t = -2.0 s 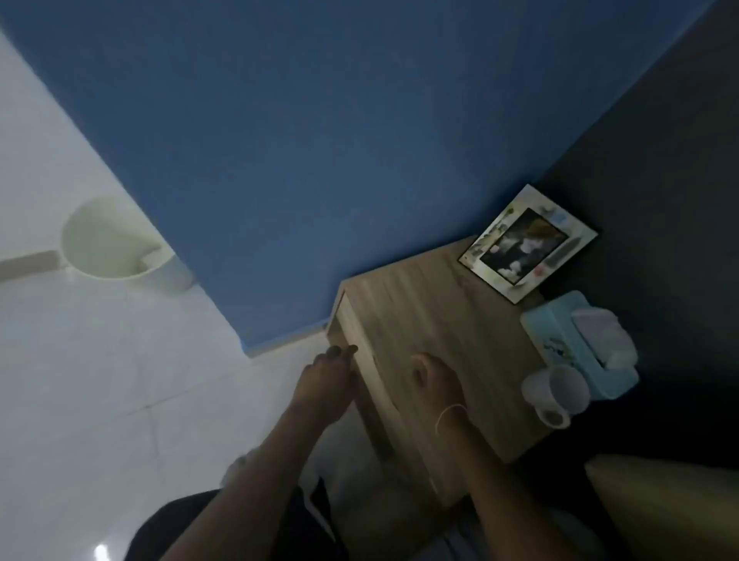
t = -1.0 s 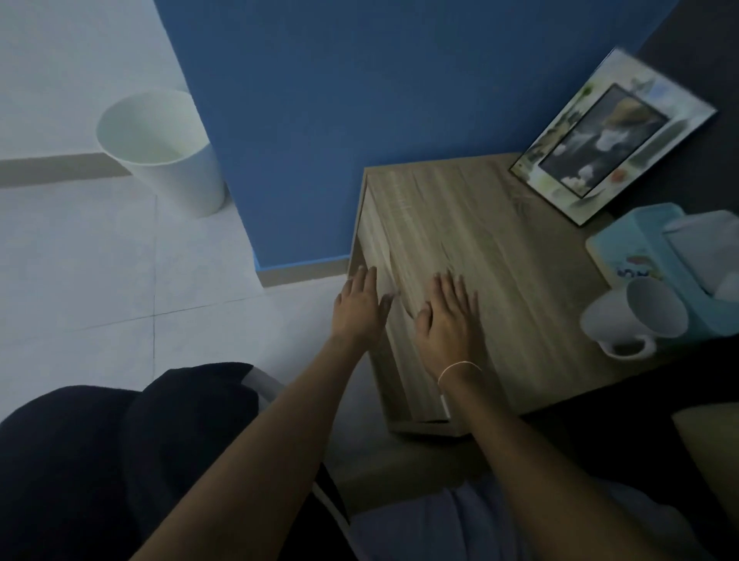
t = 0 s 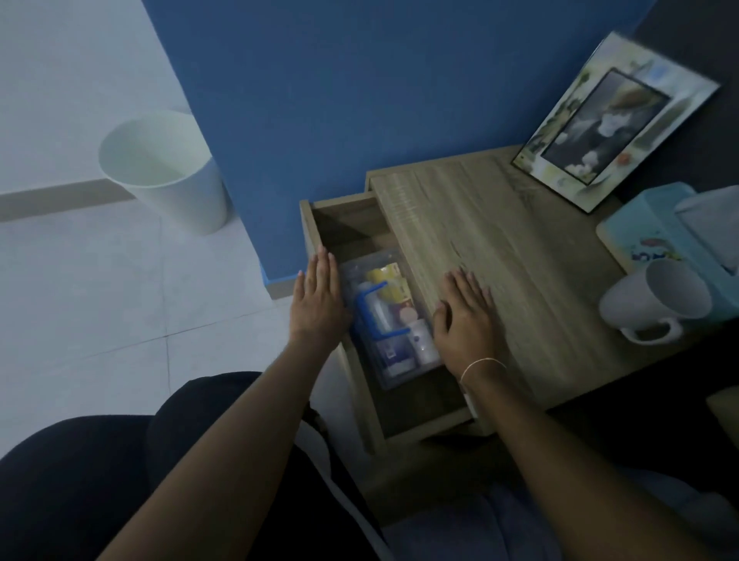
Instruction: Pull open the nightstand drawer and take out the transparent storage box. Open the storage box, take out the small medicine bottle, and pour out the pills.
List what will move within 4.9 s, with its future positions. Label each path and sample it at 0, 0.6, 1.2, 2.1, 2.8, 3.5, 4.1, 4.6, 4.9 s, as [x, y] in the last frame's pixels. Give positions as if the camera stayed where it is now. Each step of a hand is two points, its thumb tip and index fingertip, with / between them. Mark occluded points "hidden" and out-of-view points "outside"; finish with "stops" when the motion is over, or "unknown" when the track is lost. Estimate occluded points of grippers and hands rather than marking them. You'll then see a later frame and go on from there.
wooden nightstand drawer: [379, 324] [362, 322] [372, 333] stops
transparent storage box with blue handle: [389, 320] [389, 320] [344, 328] [396, 233] [482, 250] [475, 181] [477, 182] [480, 182] [476, 187]
left hand: [347, 300]/[328, 252] [296, 308]/[278, 263] [350, 281]/[330, 259] [378, 168]/[357, 147] [441, 243]/[441, 204] [446, 176]/[442, 141] [445, 177]/[455, 147] [439, 178]/[437, 159] [430, 195]/[425, 210]
right hand: [444, 306]/[448, 276] [444, 306]/[447, 282] [322, 382]/[369, 321] [387, 320]/[442, 211] [495, 288]/[525, 239] [492, 204]/[521, 168] [489, 213]/[524, 177] [502, 216]/[549, 179] [523, 222]/[540, 194]

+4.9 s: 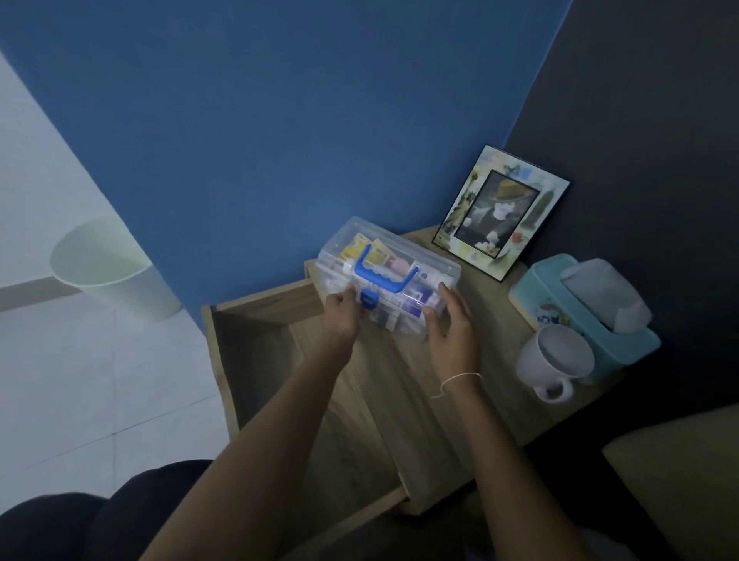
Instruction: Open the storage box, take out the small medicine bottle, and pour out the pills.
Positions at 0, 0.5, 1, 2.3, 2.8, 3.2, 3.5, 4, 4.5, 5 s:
pink bottle cap: [398, 266] [398, 266] [398, 266] [398, 266] [398, 266] [398, 266] [398, 266] [398, 266] [404, 264] [391, 355]
left hand: [352, 286]/[352, 295] [361, 289]/[361, 294] [358, 300]/[353, 297] [336, 332]/[342, 275] [337, 332]/[343, 276] [336, 333]/[343, 277] [368, 315]/[371, 283] [398, 262]/[402, 257] [402, 260]/[397, 256] [402, 365]/[400, 349]
right hand: [428, 306]/[440, 280] [428, 308]/[440, 281] [426, 309]/[441, 282] [456, 224]/[501, 196] [442, 260]/[485, 231] [436, 295]/[440, 282] [410, 375]/[424, 354] [400, 381]/[408, 367] [402, 379]/[409, 365] [404, 384]/[402, 371]

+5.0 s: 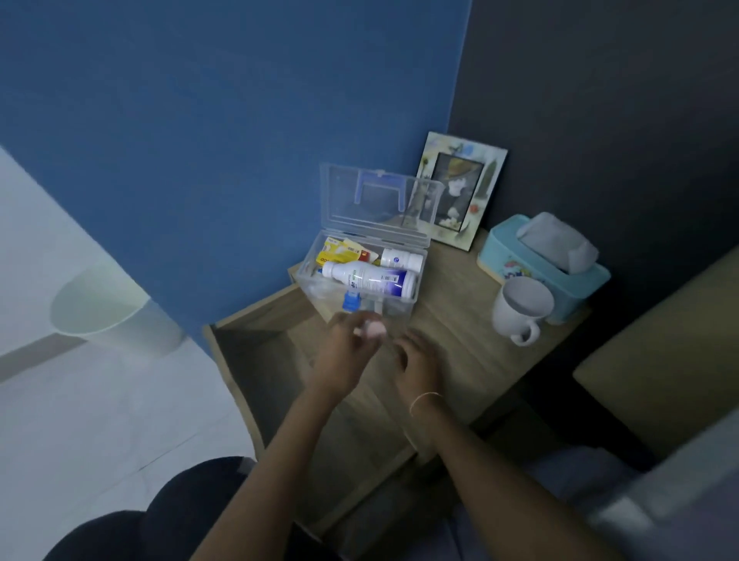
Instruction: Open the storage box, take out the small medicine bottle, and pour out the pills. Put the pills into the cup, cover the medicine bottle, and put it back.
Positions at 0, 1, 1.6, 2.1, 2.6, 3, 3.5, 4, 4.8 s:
small clear medicine bottle: [372, 334] [377, 399] [384, 401] [394, 374] [426, 378] [428, 390] stops
pink bottle cap: [374, 329] [376, 388] [383, 390] [364, 341] [378, 366] [399, 368] [400, 376] stops
left hand: [385, 335]/[381, 322] [394, 392]/[365, 375] [392, 413]/[406, 364] [375, 341]/[366, 335] [392, 376]/[383, 360] [403, 376]/[401, 354] [403, 386]/[398, 365] [383, 360]/[378, 335] [382, 346]/[373, 327]
right hand: [395, 356]/[392, 346] [385, 399]/[363, 390] [392, 381]/[364, 381] [405, 377]/[379, 362] [412, 387]/[419, 366] [418, 391]/[423, 382] [414, 399]/[422, 384] [437, 353]/[456, 337] [507, 312]/[524, 323]

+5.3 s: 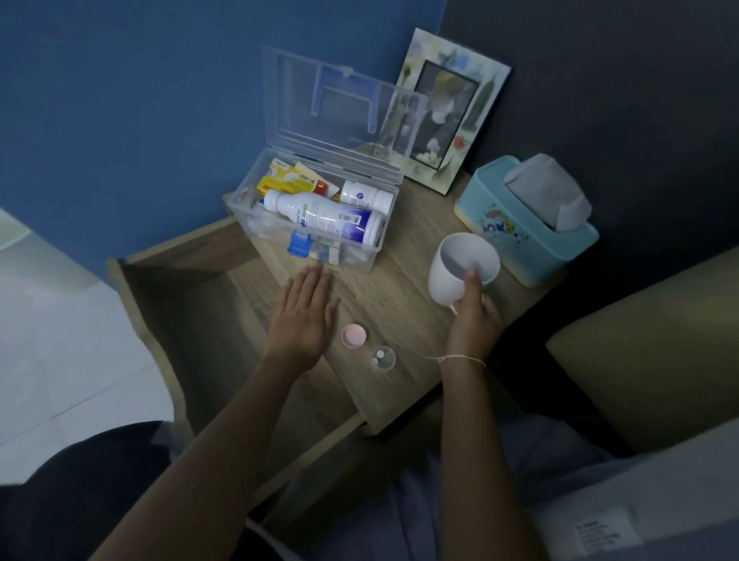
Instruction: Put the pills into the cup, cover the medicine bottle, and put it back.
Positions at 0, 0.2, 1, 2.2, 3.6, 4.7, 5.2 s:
white mug: [463, 270] [431, 276] [409, 307] [388, 315] stops
left hand: [332, 299]/[325, 268] [332, 300]/[325, 269] [333, 300]/[326, 268] [283, 224]/[263, 183] [273, 226]/[257, 168] [297, 231]/[280, 193] [308, 246]/[278, 193]
right hand: [470, 271]/[462, 276] [440, 282]/[426, 291] [427, 314]/[407, 332] [366, 188]/[396, 152] [387, 234]/[372, 188] [344, 226]/[365, 188] [345, 226]/[366, 189]

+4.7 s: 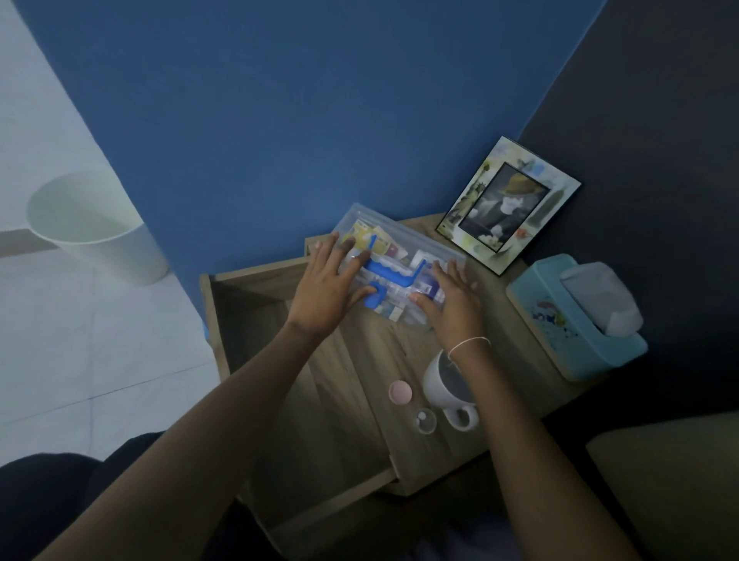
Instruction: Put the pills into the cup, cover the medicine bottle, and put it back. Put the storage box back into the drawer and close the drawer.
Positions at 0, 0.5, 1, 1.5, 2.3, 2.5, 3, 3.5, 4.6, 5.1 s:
transparent storage box with blue handle: [393, 266] [391, 265] [391, 263] [394, 264] [368, 258] [333, 263] [293, 330] [289, 355] [286, 369] [282, 373]
left hand: [371, 287]/[363, 252] [377, 301]/[360, 251] [383, 288]/[362, 252] [379, 282]/[354, 240] [323, 228]/[298, 215] [285, 229]/[259, 207] [258, 295]/[234, 271] [271, 314]/[260, 284] [300, 353]/[295, 315] [291, 362]/[293, 323]
right hand: [412, 291]/[436, 261] [413, 292]/[436, 262] [414, 291]/[437, 262] [416, 275]/[432, 257] [404, 259]/[418, 253] [367, 277]/[386, 269] [300, 370]/[376, 343] [282, 400]/[347, 377] [295, 393]/[322, 360] [276, 407]/[309, 374]

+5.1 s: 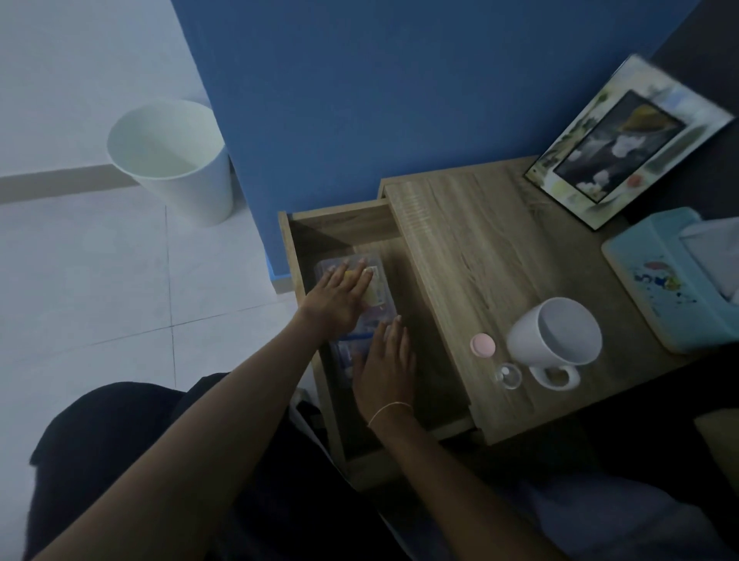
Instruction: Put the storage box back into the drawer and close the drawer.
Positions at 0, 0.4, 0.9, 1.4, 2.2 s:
wooden nightstand drawer: [381, 335] [381, 335] [382, 334] [401, 329] [417, 317]
left hand: [368, 306]/[370, 267] [340, 262]/[324, 227] [314, 258]/[303, 245] [341, 254]/[342, 249] [390, 264]/[391, 224]
right hand: [356, 348]/[386, 320] [386, 264]/[400, 237] [419, 250]/[419, 219] [423, 251]/[422, 219] [425, 255]/[423, 225]

